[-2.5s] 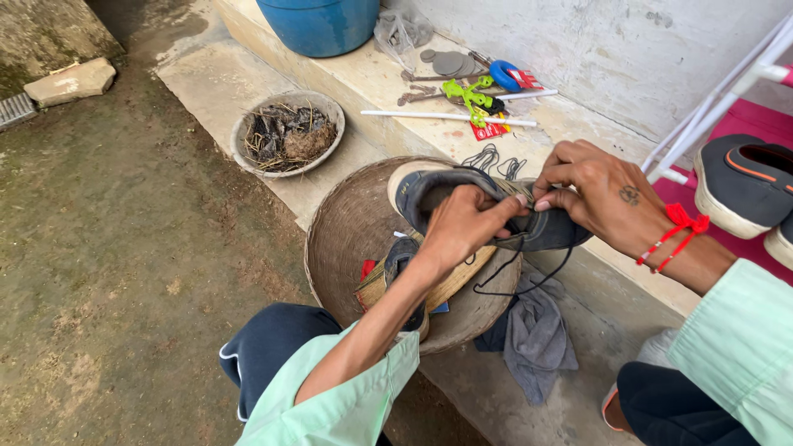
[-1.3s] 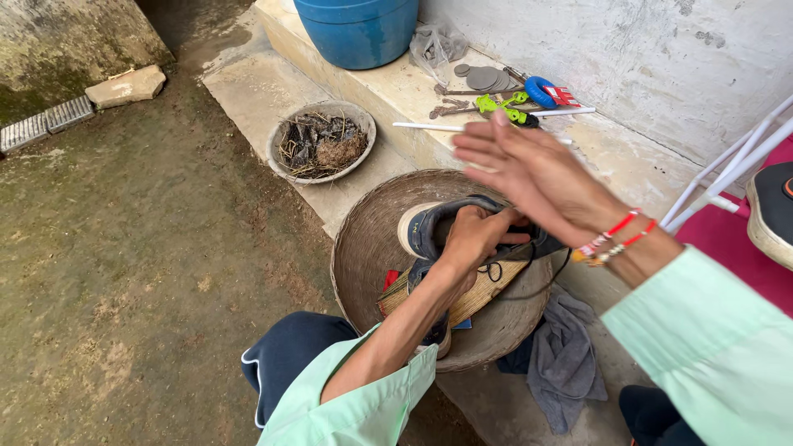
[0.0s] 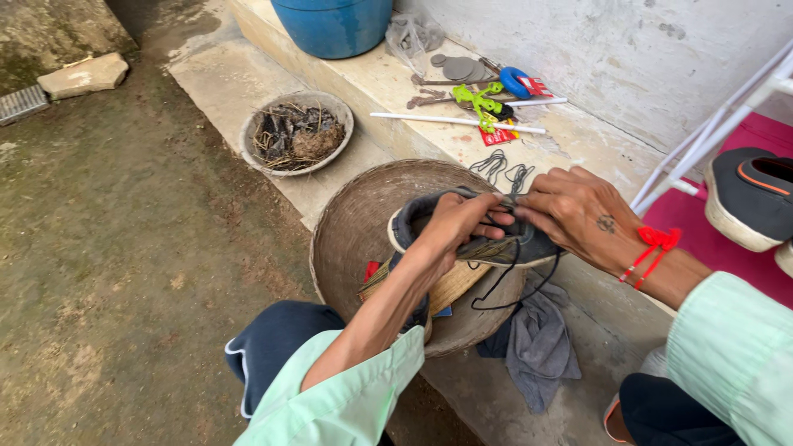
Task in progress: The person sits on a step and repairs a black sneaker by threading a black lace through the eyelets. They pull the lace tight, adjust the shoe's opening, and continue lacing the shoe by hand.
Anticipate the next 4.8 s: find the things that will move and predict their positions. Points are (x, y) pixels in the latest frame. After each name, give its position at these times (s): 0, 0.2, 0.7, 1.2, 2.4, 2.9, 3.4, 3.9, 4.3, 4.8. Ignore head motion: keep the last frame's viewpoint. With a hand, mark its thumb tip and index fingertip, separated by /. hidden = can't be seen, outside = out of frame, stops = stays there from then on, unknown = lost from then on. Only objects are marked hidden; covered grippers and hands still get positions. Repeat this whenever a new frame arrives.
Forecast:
black sneaker with white sole: (481, 230) (476, 227) (481, 228) (477, 228) (495, 211) (484, 168) (465, 164) (500, 182) (503, 177) (482, 167)
black shoelace: (515, 275) (515, 267) (516, 272) (517, 265) (513, 262) (492, 215) (492, 214) (529, 246) (521, 229) (493, 221)
left hand: (496, 194)/(504, 209) (498, 194)/(504, 210) (496, 195)/(503, 212) (496, 196)/(505, 209) (492, 178)/(488, 207) (472, 146)/(481, 181) (463, 144)/(469, 180) (509, 167)/(511, 207) (501, 160)/(506, 202) (473, 147)/(482, 183)
right hand: (527, 224)/(519, 202) (525, 225)/(519, 205) (527, 225)/(527, 206) (536, 224)/(528, 212) (537, 208)/(528, 204) (492, 283)/(469, 287) (493, 265)/(489, 257) (529, 188)/(538, 191) (527, 192)/(531, 196) (496, 324)/(505, 323)

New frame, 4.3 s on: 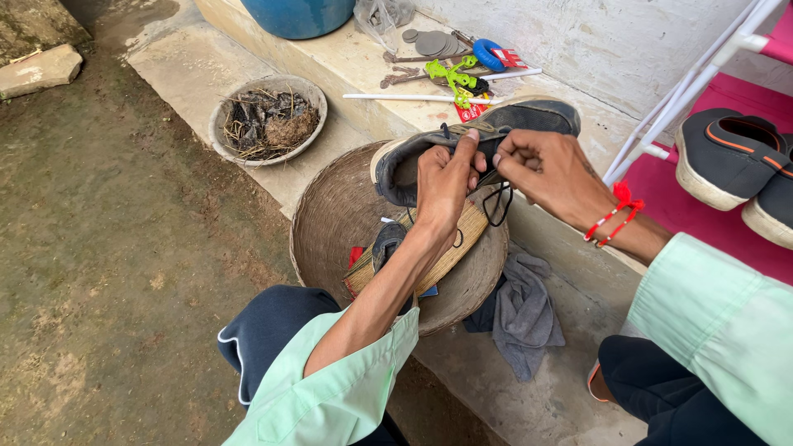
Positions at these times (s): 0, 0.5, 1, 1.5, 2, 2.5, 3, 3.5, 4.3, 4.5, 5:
black sneaker with white sole: (477, 149) (455, 139) (463, 141) (490, 147) (469, 137) (472, 144) (485, 156) (473, 154) (465, 146) (463, 147) (455, 152)
black shoelace: (498, 201) (469, 194) (477, 188) (506, 204) (475, 211) (473, 204) (500, 211) (498, 241) (515, 252) (514, 253) (472, 268)
left hand: (474, 131)/(482, 174) (445, 119)/(456, 156) (452, 123)/(462, 163) (482, 130)/(489, 174) (456, 119)/(467, 155) (462, 122)/(463, 158) (476, 133)/(481, 164) (466, 135)/(469, 164) (471, 175)/(473, 139) (470, 190)/(465, 143) (454, 196)/(461, 162)
right hand: (502, 162)/(506, 167) (477, 297)/(486, 295) (488, 194)/(494, 202) (510, 152)/(516, 164) (482, 313)/(481, 315) (501, 273)/(469, 256) (498, 298)/(509, 292) (504, 430)/(507, 425) (568, 444)/(551, 437) (562, 445)/(547, 443) (536, 274)/(513, 271)

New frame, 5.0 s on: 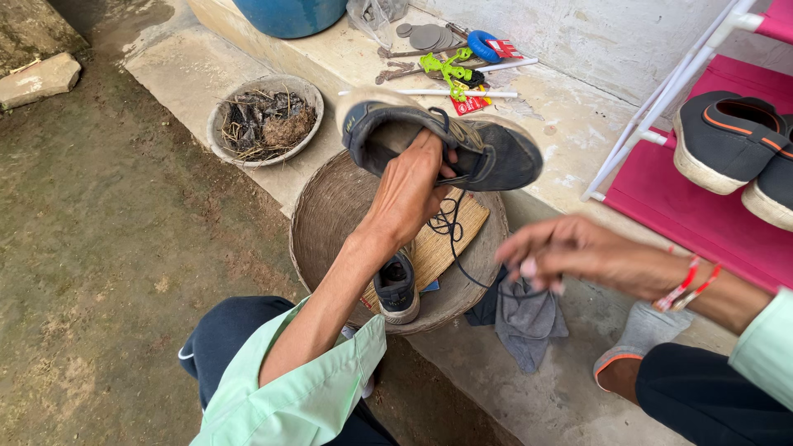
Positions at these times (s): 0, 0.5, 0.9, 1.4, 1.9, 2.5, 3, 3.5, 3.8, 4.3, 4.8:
black sneaker with white sole: (441, 145) (465, 166) (454, 178) (448, 207) (492, 206) (491, 189) (501, 197) (500, 185) (505, 195) (511, 223) (512, 232)
black shoelace: (461, 263) (528, 259) (577, 214) (589, 252) (557, 245) (491, 205) (505, 264) (509, 293) (533, 289) (543, 305) (543, 316)
left hand: (442, 190)/(446, 155) (476, 199)/(464, 164) (466, 210)/(461, 175) (461, 208)/(456, 164) (481, 224)/(490, 173) (467, 207)/(494, 186) (472, 206)/(508, 174) (491, 192)/(514, 168) (494, 193)/(520, 163) (502, 219)/(533, 175) (498, 228)/(524, 184)
right hand: (525, 267)/(503, 265) (576, 148)/(545, 123) (736, 26)/(719, 14) (652, 113)/(627, 90) (611, 124)/(601, 111) (549, 168)/(544, 160) (530, 177)/(529, 169) (522, 198)/(515, 184) (527, 208)/(516, 196) (532, 226)/(519, 213) (521, 234)/(511, 220)

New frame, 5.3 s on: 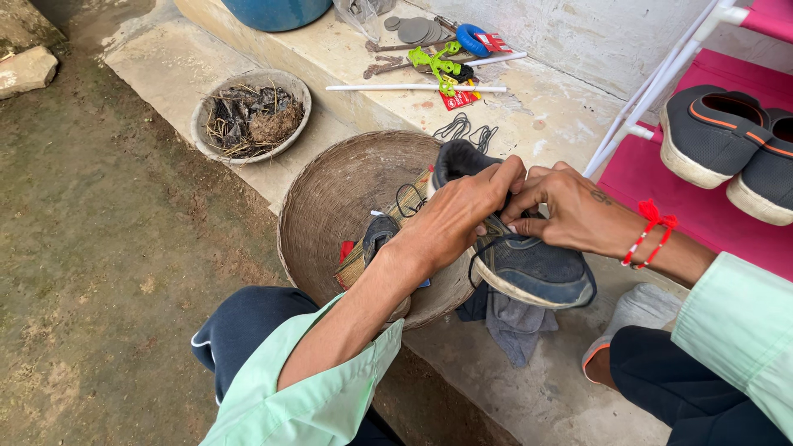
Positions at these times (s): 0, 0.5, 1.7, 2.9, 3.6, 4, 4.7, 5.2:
black sneaker with white sole: (508, 228) (508, 231) (482, 194) (470, 194) (469, 181) (481, 185) (484, 169) (452, 132)
black shoelace: (486, 250) (489, 247) (499, 225) (502, 219) (487, 206) (508, 201) (511, 200) (485, 161)
left hand: (481, 222)/(505, 182) (474, 225)/(503, 179) (478, 195)/(477, 140) (488, 193)/(471, 138) (475, 186)/(458, 140) (493, 194)/(483, 143) (499, 180)/(491, 163) (465, 153)/(461, 135)
right hand: (513, 232)/(505, 222) (513, 231)/(502, 219) (514, 180)/(505, 158) (497, 197)/(500, 180) (487, 191)/(510, 186) (505, 180)/(516, 192) (512, 177)/(526, 178) (498, 220)/(504, 218)

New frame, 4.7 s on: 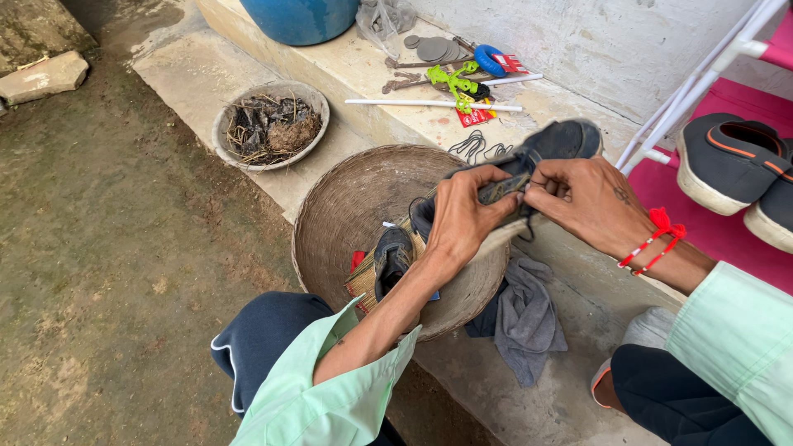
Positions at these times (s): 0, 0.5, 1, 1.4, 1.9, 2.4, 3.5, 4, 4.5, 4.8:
black sneaker with white sole: (502, 186) (473, 150) (469, 154) (531, 164) (527, 159) (476, 147) (487, 162) (490, 164) (486, 157) (494, 157)
black shoelace: (528, 217) (503, 179) (489, 206) (534, 187) (542, 174) (566, 160) (513, 216) (507, 221) (517, 201) (525, 205)
left hand: (517, 197)/(509, 180) (485, 171)/(482, 154) (480, 169)/(475, 151) (519, 185)/(514, 161) (520, 185)/(516, 157) (488, 162)/(479, 139) (492, 183)/(491, 161) (493, 187)/(494, 166) (489, 175)/(488, 152) (493, 169)/(484, 147)
right hand: (530, 195)/(542, 196) (515, 236)/(521, 234) (516, 324)/(513, 316) (559, 193)/(527, 203) (636, 109)/(614, 106) (616, 122)/(619, 89) (513, 201)/(514, 211) (515, 211)/(519, 212) (540, 205)/(563, 210) (549, 213)/(558, 193)

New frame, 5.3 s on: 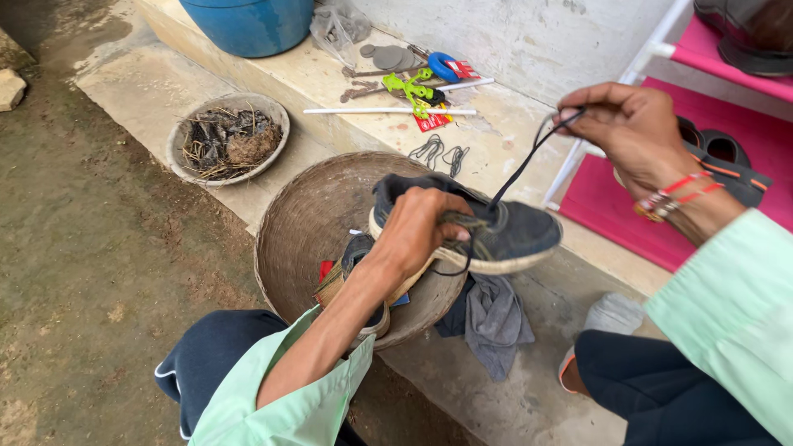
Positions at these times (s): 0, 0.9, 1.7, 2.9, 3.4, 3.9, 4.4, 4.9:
black sneaker with white sole: (466, 225) (463, 189) (417, 156) (360, 147) (316, 164) (372, 174) (432, 193) (458, 196)
black shoelace: (514, 177) (467, 225) (441, 261) (388, 200) (412, 199) (506, 259) (517, 266) (453, 244)
left hand: (465, 236)/(470, 211) (467, 210)/(466, 187) (422, 173)/(422, 156) (364, 155)/(360, 133) (329, 177)/(325, 159) (365, 192)/(371, 185) (416, 204)/(424, 196) (435, 210)/(444, 201)
right hand: (568, 120)/(565, 103) (471, 223)/(480, 229) (478, 375)/(486, 381) (554, 392)/(561, 390) (660, 305)/(647, 296) (614, 173)/(618, 143) (572, 145)/(558, 157) (526, 152)/(525, 176)

